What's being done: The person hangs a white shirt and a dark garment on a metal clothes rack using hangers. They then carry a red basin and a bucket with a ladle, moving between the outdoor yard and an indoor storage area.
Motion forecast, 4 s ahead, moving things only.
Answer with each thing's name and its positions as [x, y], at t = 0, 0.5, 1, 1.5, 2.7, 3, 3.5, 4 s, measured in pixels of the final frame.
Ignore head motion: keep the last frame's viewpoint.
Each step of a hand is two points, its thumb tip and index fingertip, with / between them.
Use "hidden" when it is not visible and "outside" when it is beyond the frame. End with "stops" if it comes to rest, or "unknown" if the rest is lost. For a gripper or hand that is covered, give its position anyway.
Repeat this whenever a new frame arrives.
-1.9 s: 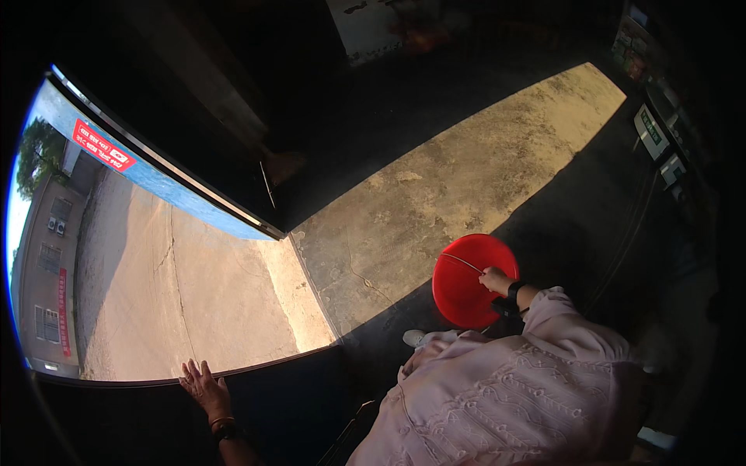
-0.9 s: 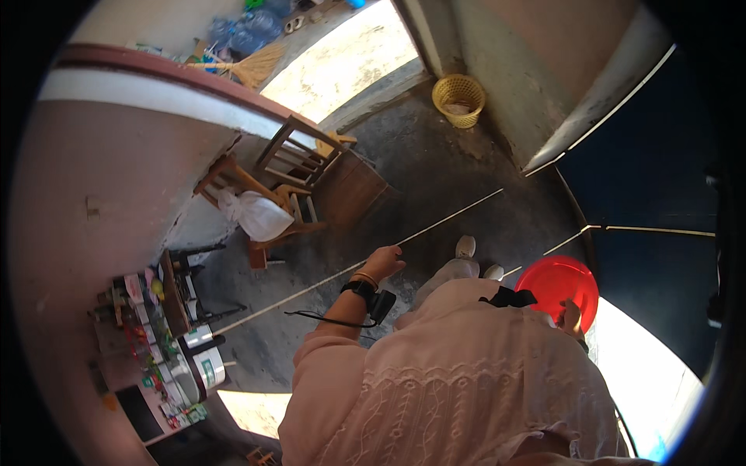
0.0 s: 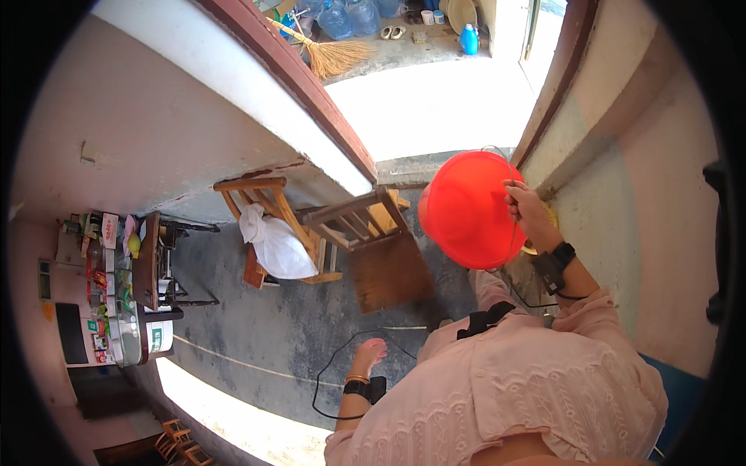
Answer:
red plastic bucket: [473, 211] [440, 78] [368, 16] [306, 17] [194, 68] [172, 91] [139, 121] [127, 151]
left hand: [384, 344]/[384, 342] [407, 254]/[408, 256] [393, 155]/[394, 159] [357, 97]/[359, 101] [242, 106]/[245, 108] [210, 119]/[213, 119] [150, 138]/[153, 139] [136, 159]/[137, 160]
right hand: [510, 188]/[506, 186] [426, 58]/[422, 56] [369, 2]/[365, 4] [303, 7]/[299, 10] [189, 67]/[188, 70] [167, 90]/[166, 93] [136, 122]/[136, 122] [116, 150]/[117, 153]

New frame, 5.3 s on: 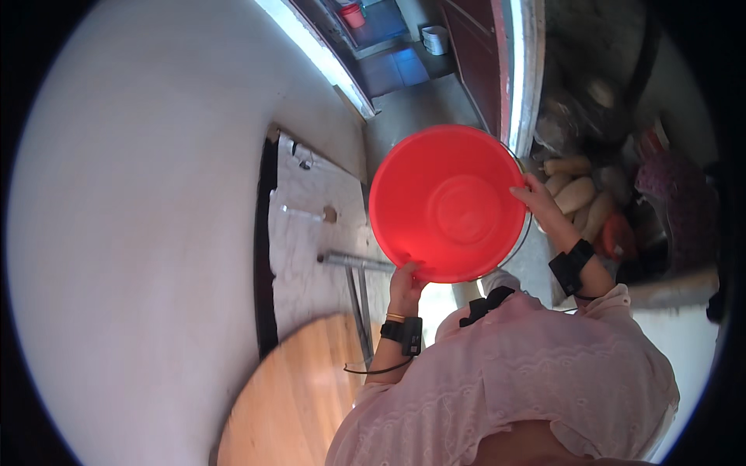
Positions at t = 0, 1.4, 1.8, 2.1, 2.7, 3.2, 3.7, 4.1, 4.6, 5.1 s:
red plastic bucket: [449, 204] [364, 5] [358, 3] outside outside outside [347, 6] stops
left hand: [416, 264]/[416, 255] [344, 27]/[346, 28] [340, 25]/[343, 25] outside/[358, 3] outside outside [348, 8]/[350, 10] [362, 14]/[363, 14] [377, 6]/[377, 7] [388, 4]/[387, 6]
right hand: [511, 186]/[510, 180] outside/[379, 1] outside outside outside outside outside outside outside [376, 3]/[377, 4]

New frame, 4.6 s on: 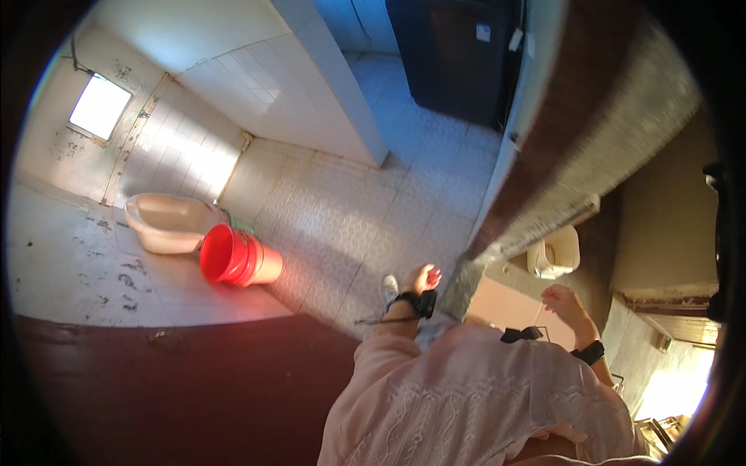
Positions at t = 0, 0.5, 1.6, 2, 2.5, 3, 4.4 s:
dirty round white bucket with ladle: [558, 177] [558, 177] [558, 177] [558, 177] [558, 177] [550, 177] [667, 281]
left hand: [432, 263]/[434, 267] [552, 278]/[553, 283] [569, 256]/[568, 259] [579, 251]/[579, 254] [551, 206]/[552, 212] [548, 195]/[546, 198] [646, 234]/[633, 250]
right hand: [545, 300]/[544, 298] [598, 328]/[595, 328] [644, 276]/[642, 277] [644, 268]/[642, 269] [628, 295]/[627, 296] [625, 294]/[623, 294] [653, 314]/[651, 312]

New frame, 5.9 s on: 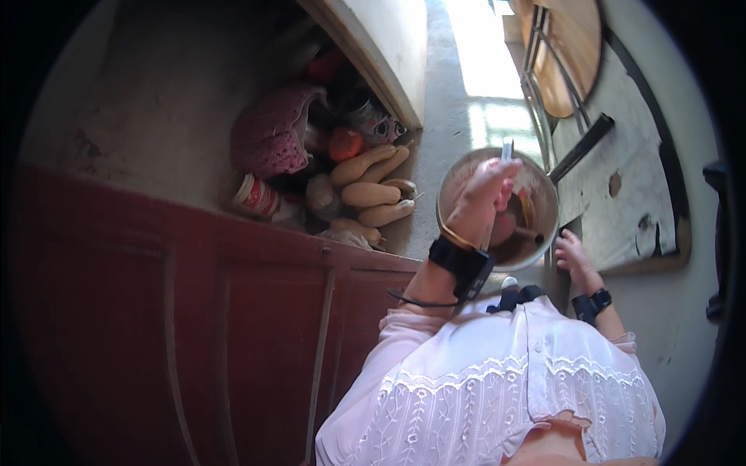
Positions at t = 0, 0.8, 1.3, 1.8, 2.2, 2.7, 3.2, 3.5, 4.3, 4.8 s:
dirty round white bucket with ladle: [498, 210] outside outside outside outside outside outside outside outside outside
left hand: [516, 164]/[509, 174] outside outside outside outside outside outside outside outside outside
right hand: [559, 239]/[563, 232] [521, 88]/[520, 93] [487, 17]/[490, 23] outside outside outside outside outside outside outside

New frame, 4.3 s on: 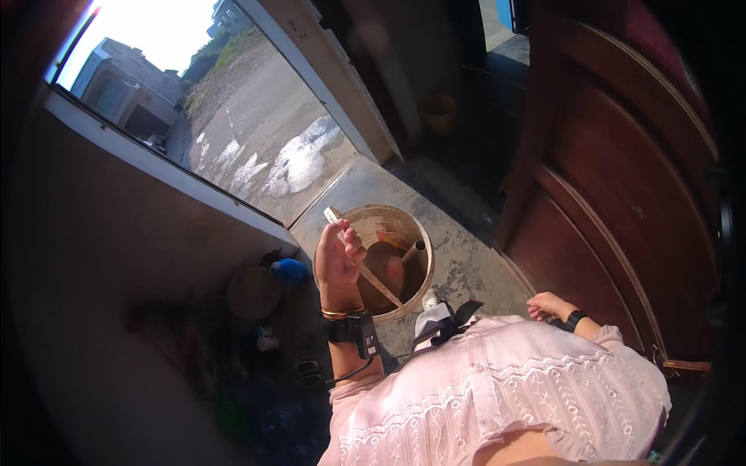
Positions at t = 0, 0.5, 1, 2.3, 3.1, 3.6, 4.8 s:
dirty round white bucket with ladle: [375, 262] [404, 95] [451, 29] [513, 35] [522, 31] [520, 15] [468, 2]
left hand: [338, 225]/[345, 226] [395, 71]/[400, 74] [434, 14]/[440, 18] [500, 20]/[500, 20] [504, 9]/[504, 10] [505, 4]/[506, 5] outside
right hand: [530, 304]/[530, 307] [504, 227]/[503, 233] [505, 134]/[503, 144] [587, 85]/[587, 88] [629, 155]/[627, 156] [627, 95]/[626, 98] outside

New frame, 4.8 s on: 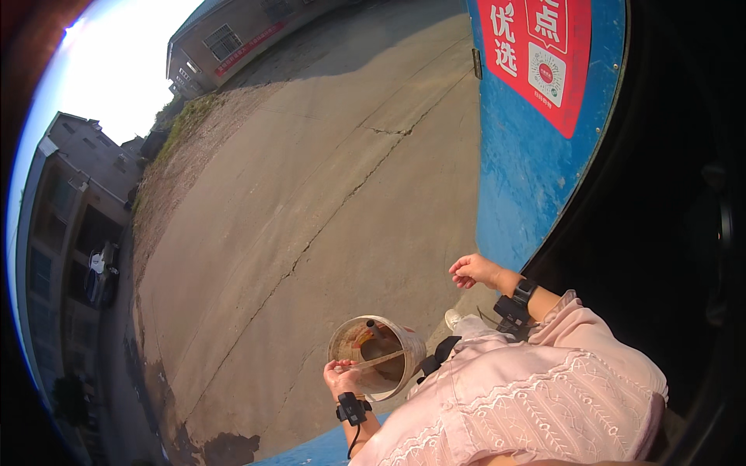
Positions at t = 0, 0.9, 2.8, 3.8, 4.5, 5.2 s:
dirty round white bucket with ladle: [375, 356] [342, 187] [481, 37] [499, 19] [508, 11] outside
left hand: [334, 361]/[336, 366] [335, 176]/[335, 178] [468, 30]/[469, 30] [490, 14]/[491, 14] [500, 7]/[501, 7] outside
right hand: [456, 273]/[451, 274] [481, 192]/[484, 194] [544, 55]/[544, 57] [544, 33]/[544, 34] [540, 7]/[540, 8] [541, 3]/[541, 3]

